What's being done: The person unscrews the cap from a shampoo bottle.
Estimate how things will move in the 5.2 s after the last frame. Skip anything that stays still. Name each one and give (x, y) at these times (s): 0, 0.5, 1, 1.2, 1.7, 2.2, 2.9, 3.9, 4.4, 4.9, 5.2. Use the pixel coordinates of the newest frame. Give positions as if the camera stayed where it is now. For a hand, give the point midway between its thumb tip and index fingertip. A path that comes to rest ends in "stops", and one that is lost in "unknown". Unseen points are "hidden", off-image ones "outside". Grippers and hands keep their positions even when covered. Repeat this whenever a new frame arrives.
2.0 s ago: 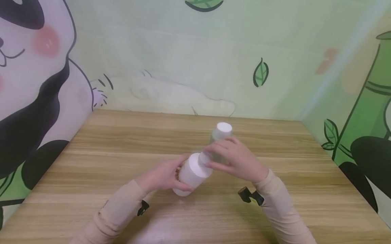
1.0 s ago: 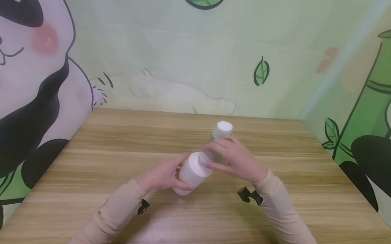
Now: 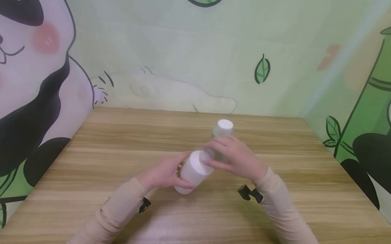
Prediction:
white shampoo bottle: (193, 172) (193, 173) (193, 172) (193, 173) (193, 173) (193, 172) (189, 171) (116, 152) (107, 154) (104, 157) (105, 157)
small clear bottle cap: (206, 156) (207, 156) (207, 156) (207, 157) (209, 157) (210, 149) (211, 142) (146, 160) (139, 167) stops
left hand: (194, 166) (195, 166) (194, 167) (194, 166) (195, 166) (194, 166) (188, 163) (120, 143) (110, 146) (108, 149) (108, 149)
right hand: (201, 153) (202, 156) (201, 155) (200, 157) (205, 158) (208, 148) (206, 139) (144, 159) (138, 165) stops

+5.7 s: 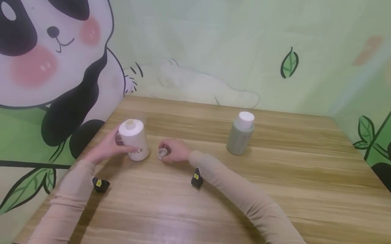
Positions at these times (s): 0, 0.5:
left hand: (137, 134) (137, 116)
right hand: (162, 152) (185, 128)

